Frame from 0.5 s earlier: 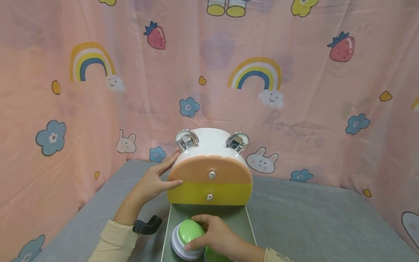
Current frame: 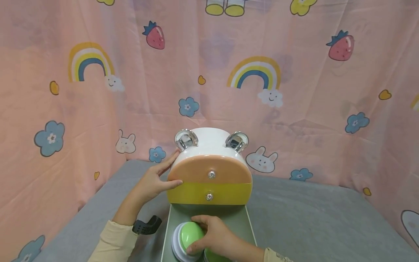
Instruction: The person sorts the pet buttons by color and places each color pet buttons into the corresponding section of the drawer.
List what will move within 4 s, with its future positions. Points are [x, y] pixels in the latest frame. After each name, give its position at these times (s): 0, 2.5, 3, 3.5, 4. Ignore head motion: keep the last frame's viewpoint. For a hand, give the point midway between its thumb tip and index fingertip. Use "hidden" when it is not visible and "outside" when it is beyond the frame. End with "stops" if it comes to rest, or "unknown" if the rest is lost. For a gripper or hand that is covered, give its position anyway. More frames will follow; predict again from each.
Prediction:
green pet button with white base: [188, 241] [189, 241] [189, 229] [190, 219] hidden

